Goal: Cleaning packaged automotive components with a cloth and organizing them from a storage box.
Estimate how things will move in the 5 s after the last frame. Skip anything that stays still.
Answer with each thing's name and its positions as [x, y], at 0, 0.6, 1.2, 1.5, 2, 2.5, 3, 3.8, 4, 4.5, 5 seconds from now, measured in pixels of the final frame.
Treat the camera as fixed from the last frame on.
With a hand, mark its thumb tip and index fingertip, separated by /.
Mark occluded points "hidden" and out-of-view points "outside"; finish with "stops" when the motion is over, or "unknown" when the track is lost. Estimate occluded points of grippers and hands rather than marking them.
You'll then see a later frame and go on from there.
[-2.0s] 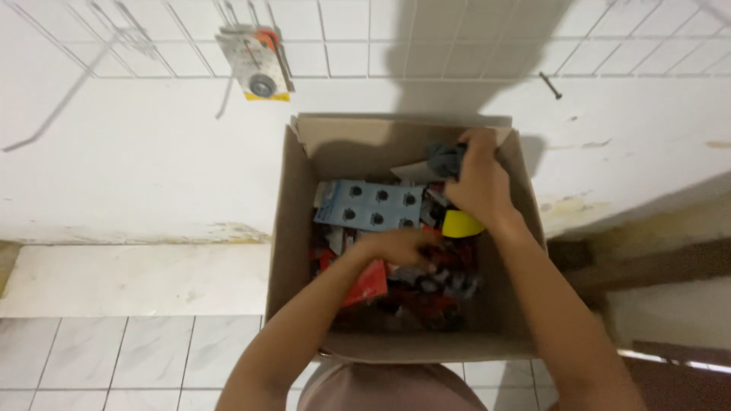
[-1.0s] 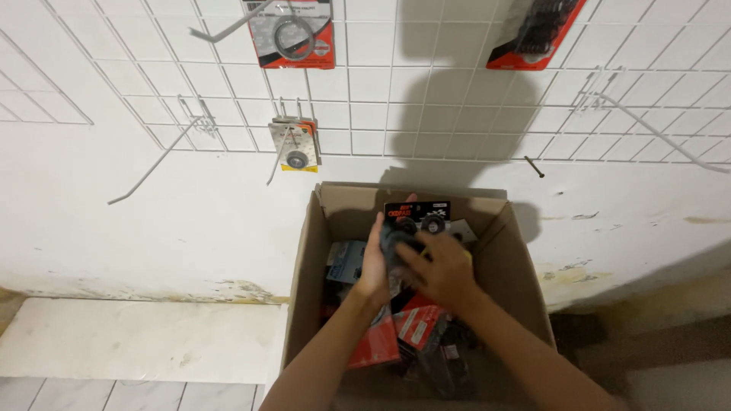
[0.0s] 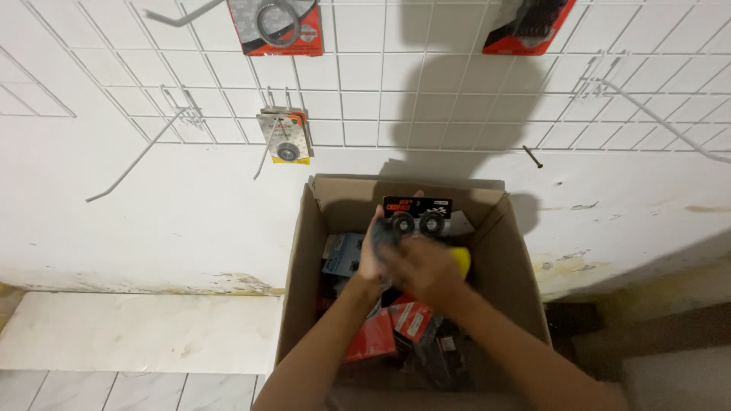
black and red blister pack of ring seals: [413, 237] [402, 244] [414, 248] [409, 236] [404, 238] [405, 244] [405, 245] [413, 255] [403, 246] [414, 253] [413, 250]
dark grey cloth with yellow end: [386, 241] [428, 208] [395, 239] [384, 257] [393, 250] [415, 213] [411, 217] [401, 216] [432, 203] [410, 219] [394, 237]
left hand: [372, 217]/[406, 216] [360, 199]/[399, 205] [372, 213]/[405, 223] [375, 192]/[421, 202] [365, 197]/[401, 202] [366, 206]/[401, 210] [370, 196]/[413, 202] [386, 197]/[423, 200] [388, 196]/[402, 196] [382, 203]/[422, 217] [373, 216]/[399, 221]
right hand: [389, 267]/[389, 252] [431, 220]/[429, 204] [397, 255]/[392, 240] [385, 275]/[380, 260] [396, 265]/[391, 256] [418, 227]/[420, 213] [415, 235]/[411, 220] [398, 234]/[400, 217] [433, 215]/[440, 203] [413, 237]/[410, 224] [401, 247]/[396, 239]

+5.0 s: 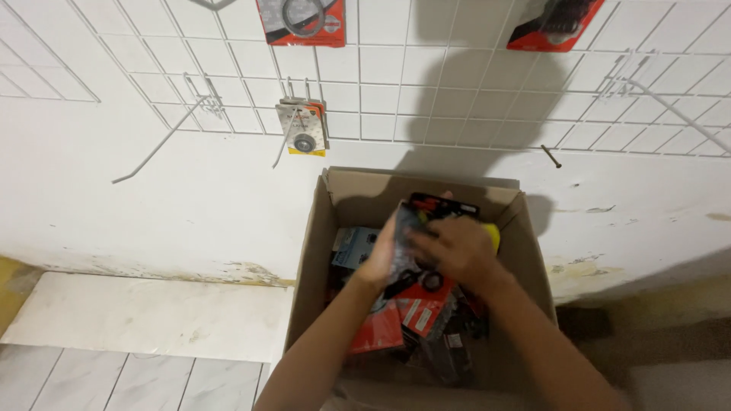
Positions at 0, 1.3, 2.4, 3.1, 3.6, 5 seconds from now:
black and red blister pack of ring seals: [428, 247] [423, 234] [404, 224] [406, 227] [400, 222] [438, 237]
dark grey cloth with yellow end: [411, 232] [412, 240] [386, 282] [392, 281] [423, 240] [409, 243]
left hand: [389, 211]/[415, 217] [390, 193]/[428, 201] [356, 189]/[418, 185] [352, 186]/[404, 183] [351, 174]/[420, 184] [401, 213]/[425, 221]
right hand: [417, 243]/[414, 234] [424, 252]/[421, 239] [395, 291]/[386, 291] [391, 297]/[389, 290] [431, 244]/[428, 232] [404, 262]/[411, 244]

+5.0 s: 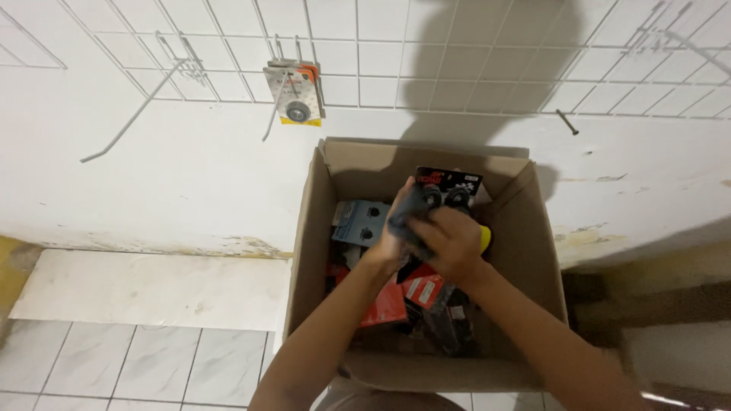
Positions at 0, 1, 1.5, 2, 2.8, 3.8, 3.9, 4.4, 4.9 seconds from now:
black and red blister pack of ring seals: [440, 211] [434, 229] [430, 244] [425, 227] [414, 212] [387, 194] [386, 191] [390, 194] [412, 216]
dark grey cloth with yellow end: [410, 219] [474, 180] [445, 197] [455, 187] [447, 194] [411, 239] [422, 228] [434, 230] [430, 197]
left hand: [400, 187]/[426, 195] [404, 176]/[438, 192] [423, 182]/[444, 193] [404, 174]/[447, 187] [371, 169]/[416, 173] [326, 172]/[386, 148] [328, 172]/[392, 148] [343, 161]/[401, 152] [376, 167]/[415, 169]
right hand: [405, 239]/[411, 221] [467, 191]/[475, 182] [429, 205]/[443, 201] [450, 195]/[456, 188] [449, 200]/[447, 193] [408, 255]/[412, 239] [424, 233]/[423, 222] [420, 253]/[425, 225] [427, 210]/[437, 172]

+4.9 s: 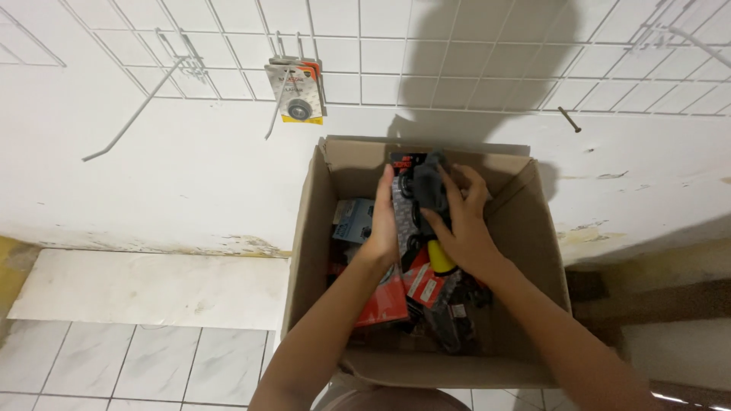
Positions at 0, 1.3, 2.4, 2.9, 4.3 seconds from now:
black and red blister pack of ring seals: [411, 211] [422, 203] [429, 224] [422, 222] [414, 199]
dark grey cloth with yellow end: [429, 192] [402, 232] [445, 170] [438, 172] [462, 179]
left hand: [376, 162]/[414, 164] [396, 166]/[427, 173] [399, 174]/[431, 183] [397, 169]/[437, 176] [363, 135]/[418, 143]
right hand: [426, 206]/[436, 167] [409, 250]/[391, 249] [472, 192]/[434, 172] [468, 190]/[427, 178] [468, 189]/[460, 157]

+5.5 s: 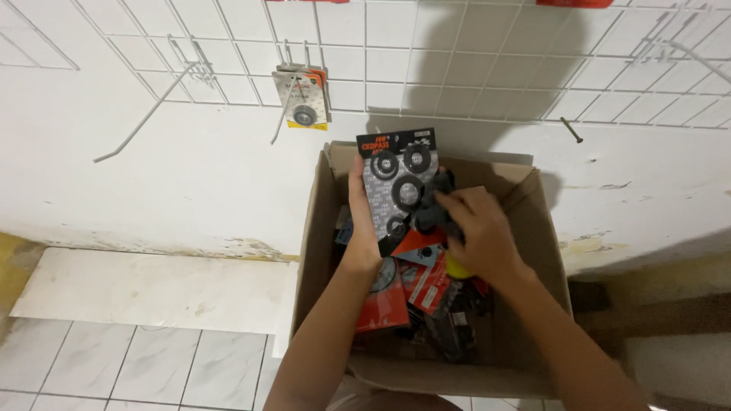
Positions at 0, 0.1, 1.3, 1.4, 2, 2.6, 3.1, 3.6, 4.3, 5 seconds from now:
black and red blister pack of ring seals: [402, 192] [401, 192] [404, 187] [415, 192] [441, 204] [433, 199] [446, 204] [438, 219] [432, 217] [420, 202]
dark grey cloth with yellow end: [435, 208] [414, 232] [396, 252] [412, 240] [444, 208] [427, 227] [437, 209] [475, 182] [477, 184] [461, 195]
left hand: [345, 153]/[392, 143] [347, 152]/[393, 143] [352, 154]/[422, 149] [377, 159]/[433, 157] [414, 164]/[436, 175] [396, 152]/[430, 162] [419, 170]/[453, 191] [406, 173]/[430, 190] [407, 167]/[428, 180] [366, 163]/[408, 170]
right hand: [455, 233]/[439, 196] [436, 255]/[417, 220] [405, 267]/[389, 246] [426, 252]/[409, 223] [454, 224]/[445, 198] [448, 241]/[421, 213] [448, 224]/[446, 190] [487, 198]/[477, 171] [488, 200]/[476, 174] [466, 208]/[454, 187]

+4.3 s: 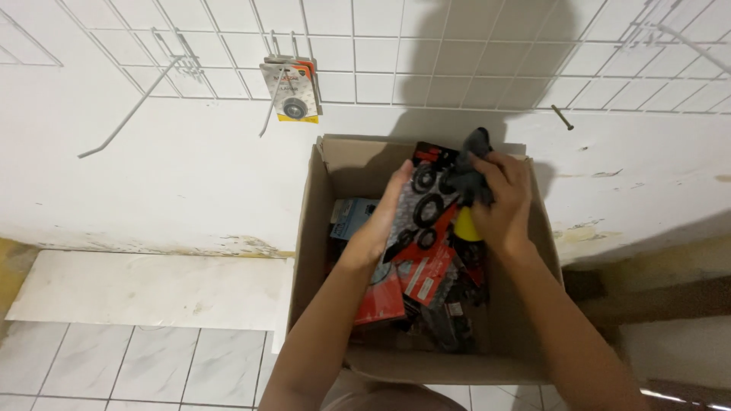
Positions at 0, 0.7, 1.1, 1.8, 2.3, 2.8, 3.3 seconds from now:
black and red blister pack of ring seals: [425, 205] [413, 191] [408, 182] [387, 174] [404, 179] [404, 179] [419, 185]
dark grey cloth with yellow end: [468, 171] [453, 183] [441, 200] [422, 218] [412, 231] [417, 222] [424, 213]
left hand: [399, 156]/[421, 170] [358, 153]/[401, 160] [361, 157]/[406, 156] [351, 150]/[406, 127] [368, 147]/[429, 149] [372, 163]/[427, 146] [395, 173]/[420, 166]
right hand: [480, 187]/[468, 162] [458, 196]/[445, 175] [451, 209]/[431, 189] [420, 229]/[417, 209] [413, 241]/[408, 224] [415, 230]/[404, 207] [429, 224]/[427, 194]

